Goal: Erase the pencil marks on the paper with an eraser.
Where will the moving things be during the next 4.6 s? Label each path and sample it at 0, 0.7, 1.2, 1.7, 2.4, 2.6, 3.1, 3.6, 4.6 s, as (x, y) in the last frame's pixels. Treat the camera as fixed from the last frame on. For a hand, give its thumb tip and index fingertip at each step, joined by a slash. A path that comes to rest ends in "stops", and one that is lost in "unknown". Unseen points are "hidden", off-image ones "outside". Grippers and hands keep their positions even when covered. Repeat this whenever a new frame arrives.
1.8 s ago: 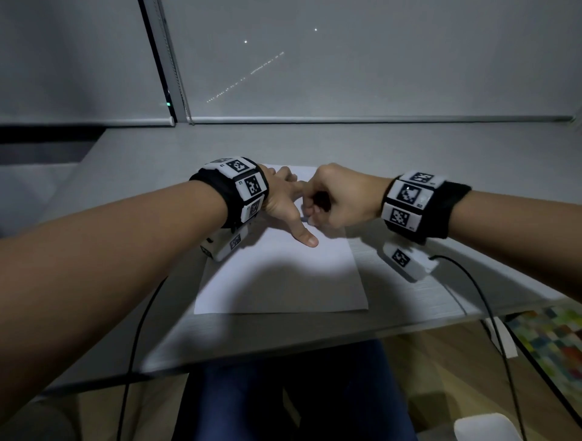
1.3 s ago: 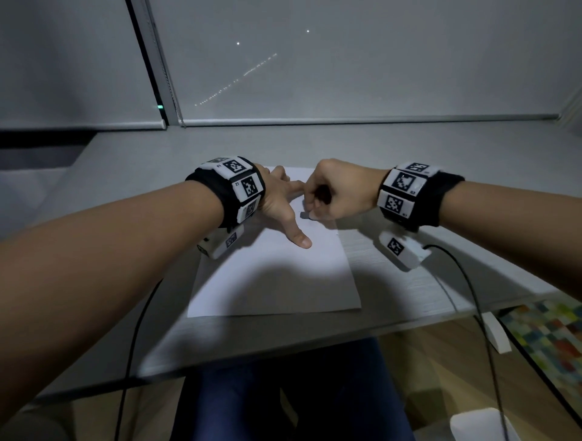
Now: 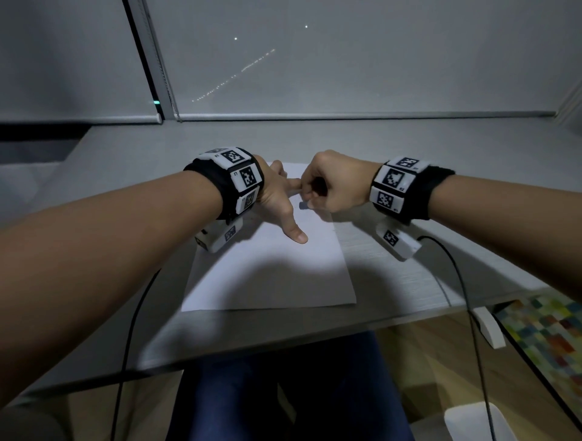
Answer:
white sheet of paper: (271, 240) (271, 240) (270, 240) (261, 257) (261, 258) (261, 258) (262, 257) (245, 246) (246, 247)
small gray eraser: (305, 206) (309, 220) (306, 192) (297, 193) (299, 205) (299, 200) (288, 193) (300, 201) (279, 222)
left hand: (309, 241)/(306, 187) (310, 243)/(309, 190) (311, 247)/(305, 185) (299, 236)/(295, 192) (297, 244)/(297, 196) (296, 242)/(297, 194) (298, 240)/(280, 189) (285, 248)/(297, 195) (285, 253)/(289, 218)
right hand: (315, 200)/(314, 206) (319, 218)/(318, 218) (319, 192)/(316, 195) (303, 191)/(306, 193) (305, 200)/(308, 204) (306, 195)/(308, 200) (294, 188)/(297, 193) (307, 197)/(308, 199) (288, 217)/(290, 221)

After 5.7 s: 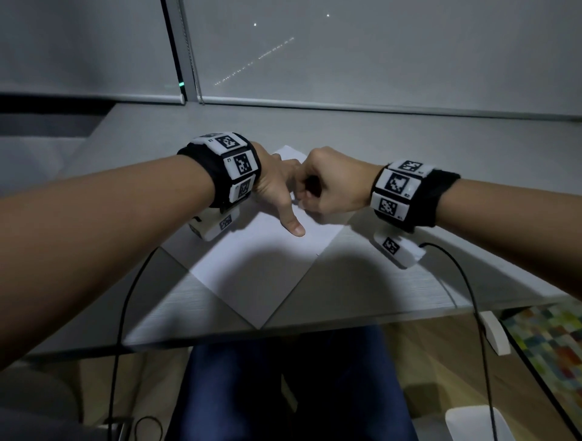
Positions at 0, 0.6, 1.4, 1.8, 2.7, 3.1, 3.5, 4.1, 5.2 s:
white sheet of paper: (266, 232) (282, 225) (307, 237) (305, 238) (303, 236) (305, 235) (305, 236) (304, 237) (300, 232)
small gray eraser: (297, 202) (314, 178) (310, 190) (301, 191) (295, 190) (298, 186) (299, 187) (299, 202) (316, 183)
left hand: (306, 238)/(303, 200) (298, 235)/(305, 176) (310, 227)/(301, 190) (319, 228)/(282, 201) (319, 229)/(284, 200) (321, 227)/(297, 189) (319, 229)/(300, 184) (315, 228)/(309, 186) (312, 227)/(310, 178)
right hand: (307, 198)/(307, 203) (323, 179)/(322, 180) (314, 189)/(318, 189) (311, 189)/(312, 193) (304, 185)/(307, 192) (306, 183)/(309, 190) (305, 184)/(310, 190) (306, 202)/(311, 205) (321, 180)/(326, 184)

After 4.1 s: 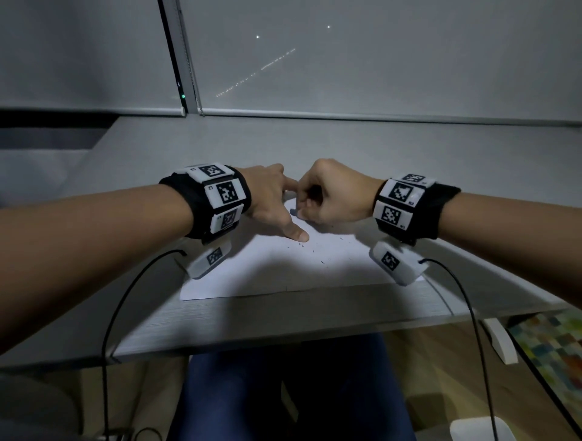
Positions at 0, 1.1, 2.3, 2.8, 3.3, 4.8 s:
white sheet of paper: (300, 246) (297, 241) (289, 240) (284, 238) (283, 241) (302, 235)
small gray eraser: (295, 212) (312, 192) (316, 199) (318, 218) (312, 232) (320, 211)
left hand: (310, 237)/(305, 195) (307, 236)/(307, 187) (310, 236)/(314, 188) (312, 246)/(319, 192) (312, 247)/(316, 190) (332, 241)/(326, 195)
right hand: (301, 211)/(307, 214) (317, 189)/(322, 193) (317, 197)/(325, 200) (328, 214)/(329, 221) (319, 231)/(323, 232) (326, 207)/(331, 211)

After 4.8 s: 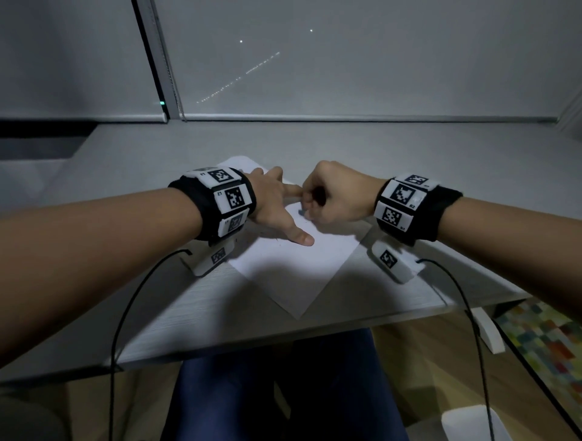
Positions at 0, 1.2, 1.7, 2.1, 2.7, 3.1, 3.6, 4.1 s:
white sheet of paper: (286, 236) (286, 237) (287, 237) (288, 235) (269, 225) stops
small gray eraser: (303, 212) (300, 222) (297, 217) (304, 227) (301, 200) (288, 211) (284, 205) (288, 209)
left hand: (316, 242)/(309, 196) (316, 242)/(307, 196) (315, 242)/(307, 194) (315, 243)/(308, 191) (282, 243)/(270, 182) stops
right hand: (309, 208)/(314, 212) (311, 217)/(316, 225) (307, 212)/(308, 218) (315, 221)/(320, 227) (308, 198)/(312, 199) (293, 209)/(299, 211) (291, 203)/(296, 205) (295, 207)/(300, 208)

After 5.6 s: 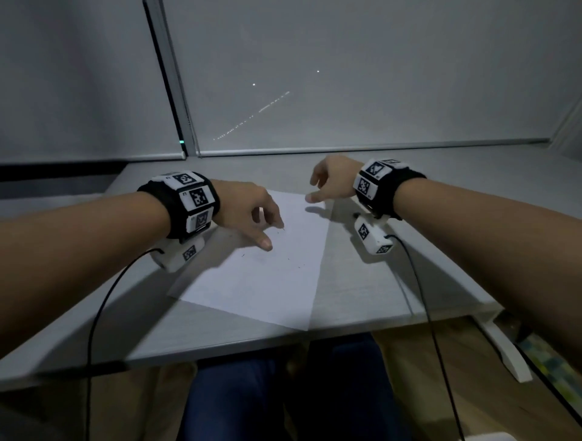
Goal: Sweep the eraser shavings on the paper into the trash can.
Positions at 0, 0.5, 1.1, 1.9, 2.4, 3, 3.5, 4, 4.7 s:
white sheet of paper: (262, 252) (260, 230) (254, 236) (253, 234) (254, 193) outside outside outside outside
left hand: (273, 247)/(282, 226) (254, 227)/(267, 228) (205, 235)/(176, 227) (174, 246)/(153, 245) (167, 211)/(155, 222) (461, 228)/(449, 227) outside (420, 397)/(413, 385) (448, 430)/(435, 423)
right hand: (305, 198)/(316, 189) (291, 216)/(322, 205) (299, 195)/(316, 206) (319, 212)/(338, 223) (324, 184)/(341, 188) outside outside outside outside/(462, 435)

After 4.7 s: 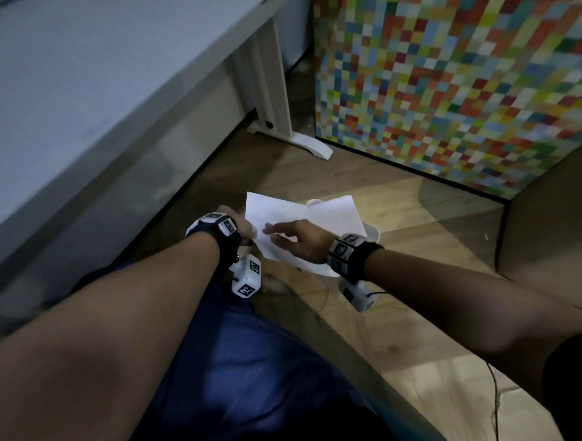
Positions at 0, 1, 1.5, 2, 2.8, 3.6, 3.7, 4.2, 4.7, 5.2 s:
white sheet of paper: (305, 229) (291, 227) (284, 221) (282, 223) (291, 226) (279, 234) (280, 226) (277, 221) (278, 220) (278, 226)
left hand: (257, 238)/(250, 242) (253, 234)/(244, 236) (243, 231)/(237, 234) (241, 230)/(233, 232) (249, 224)/(239, 224) (237, 231)/(232, 234) (237, 231)/(232, 234) (231, 229)/(227, 234) (240, 229)/(236, 230) (238, 229)/(235, 231)
right hand: (274, 239)/(267, 232) (264, 231)/(259, 237) (268, 232)/(267, 233) (291, 223)/(295, 234) (277, 252)/(268, 236) (299, 242)/(296, 246) (305, 235)/(318, 251) (305, 241)/(312, 251) (292, 235)/(296, 233) (263, 226)/(260, 209)

